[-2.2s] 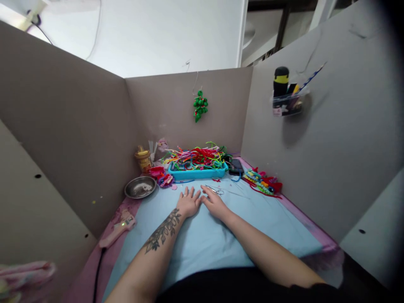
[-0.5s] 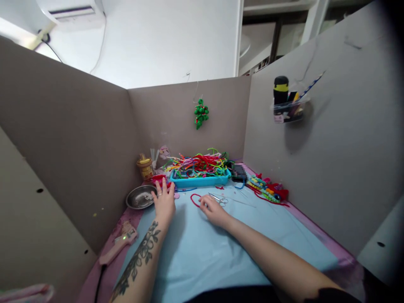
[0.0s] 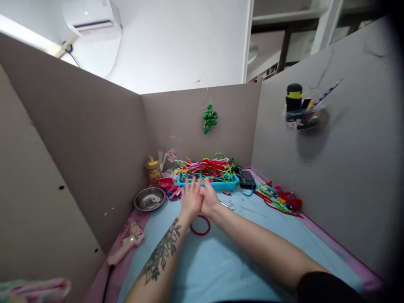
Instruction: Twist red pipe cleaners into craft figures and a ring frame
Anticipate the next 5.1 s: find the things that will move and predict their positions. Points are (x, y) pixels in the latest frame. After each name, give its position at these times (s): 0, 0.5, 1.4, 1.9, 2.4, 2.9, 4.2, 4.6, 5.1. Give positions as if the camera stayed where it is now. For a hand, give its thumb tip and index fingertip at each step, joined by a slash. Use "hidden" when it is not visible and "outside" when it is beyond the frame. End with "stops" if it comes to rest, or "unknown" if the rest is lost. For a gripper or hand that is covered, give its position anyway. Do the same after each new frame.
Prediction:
long red pipe cleaner: hidden hidden hidden (203, 160) (214, 144) (201, 149) (197, 217) (199, 201) (196, 201)
left hand: (200, 192)/(200, 182) (185, 192)/(179, 179) (174, 198)/(167, 185) (176, 201)/(171, 189) (176, 200)/(171, 189) (179, 199)/(180, 196) (171, 199)/(172, 197) (171, 199)/(170, 197) (166, 197)/(164, 197)

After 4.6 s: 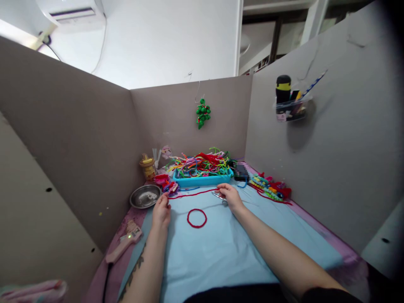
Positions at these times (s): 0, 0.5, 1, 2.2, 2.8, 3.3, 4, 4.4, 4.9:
long red pipe cleaner: (193, 194) (191, 194) (185, 197) (185, 202) stops
bunch of short red pipe cleaners: hidden hidden hidden (199, 158) (195, 177) (179, 197) (184, 200) stops
right hand: (220, 190)/(218, 188) (219, 191)/(216, 187) (197, 175)/(195, 175) (205, 149)/(198, 159) (190, 177)/(191, 172) (186, 201)/(186, 197) (195, 207)/(195, 206) (203, 202)/(201, 198) (201, 201)/(199, 201)

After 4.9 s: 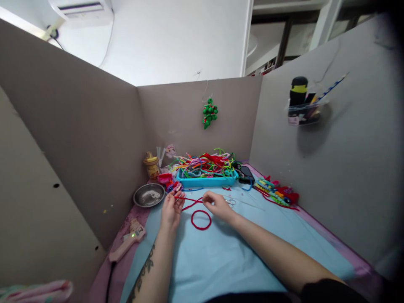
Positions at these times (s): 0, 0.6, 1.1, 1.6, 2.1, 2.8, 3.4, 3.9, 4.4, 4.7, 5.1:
bunch of short red pipe cleaners: (191, 199) (184, 207) (185, 206) (184, 207) (188, 212) (190, 212) (183, 213) (191, 220) (186, 217) stops
left hand: (174, 193)/(175, 193) (175, 199)/(175, 195) (178, 200)/(177, 197) (178, 200)/(176, 197) (183, 197)/(185, 194) (185, 197)/(186, 200) (175, 195)/(176, 199) (200, 205)/(196, 209) (193, 202)/(188, 206) (192, 200)/(188, 205) (190, 200)/(187, 203)
right hand: (206, 202)/(204, 203) (208, 169)/(205, 169) (204, 175)/(203, 173) (209, 152)/(209, 156) (203, 192)/(199, 187) (203, 209)/(200, 208) (204, 206)/(205, 209) (206, 203)/(206, 206) (215, 194)/(216, 194) stops

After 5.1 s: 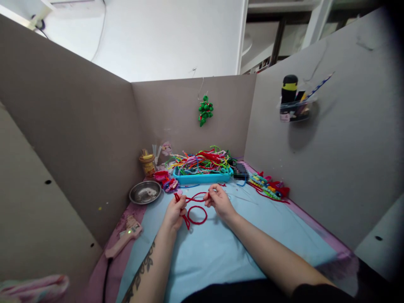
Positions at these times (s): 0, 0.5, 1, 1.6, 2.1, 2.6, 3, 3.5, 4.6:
bunch of short red pipe cleaners: (182, 211) (180, 208) (181, 206) (185, 207) (194, 215) (192, 219) (197, 208) (201, 193) (199, 191)
left hand: (187, 196)/(183, 198) (180, 191)/(177, 197) (176, 190)/(181, 191) (182, 192)/(184, 199) (197, 199)/(199, 207) (200, 203)/(201, 213) (199, 203)/(204, 209) (191, 198)/(190, 200) (184, 194)/(186, 195)
right hand: (210, 189)/(210, 190) (209, 190)/(209, 195) (200, 203)/(199, 206) (198, 205)/(196, 205) (200, 198)/(199, 199) (199, 202)/(196, 198) (204, 194)/(205, 197) (214, 186)/(214, 188) (216, 183)/(215, 187)

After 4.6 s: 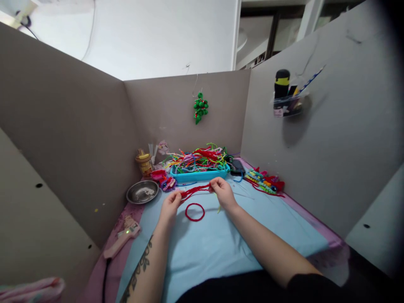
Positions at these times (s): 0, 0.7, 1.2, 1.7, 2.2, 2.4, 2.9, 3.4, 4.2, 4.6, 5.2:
bunch of short red pipe cleaners: (196, 189) (193, 212) (166, 201) (166, 202) (171, 199) (176, 200) (188, 201) (189, 200) stops
left hand: (181, 193)/(183, 193) (196, 205)/(202, 208) (164, 192)/(164, 193) (164, 194)/(164, 194) (171, 192)/(169, 193) (176, 193)/(174, 194) (190, 199)/(188, 200) (192, 201)/(188, 199) stops
right hand: (212, 181)/(211, 184) (200, 194)/(201, 198) (210, 183)/(209, 185) (200, 185)/(200, 184) (201, 161)/(200, 159) (196, 172)/(195, 166) (189, 204)/(190, 201) (192, 201)/(192, 201) (193, 206)/(192, 205) (193, 204)/(195, 205) (194, 199)/(197, 200)

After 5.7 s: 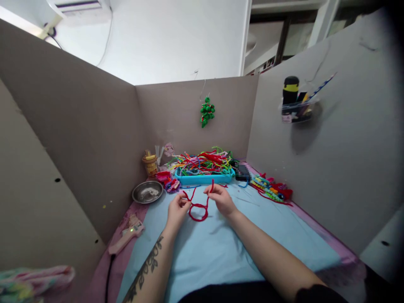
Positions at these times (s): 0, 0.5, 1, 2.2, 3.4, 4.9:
left hand: (192, 202)/(189, 197) (197, 203)/(193, 202) (197, 203)/(193, 201) (188, 199)/(187, 201) (198, 204)/(195, 208) (201, 208)/(196, 210)
right hand: (208, 195)/(208, 195) (196, 203)/(197, 202) (196, 203)/(196, 199) (199, 203)/(199, 203) (198, 201)/(199, 203) (199, 196)/(198, 198)

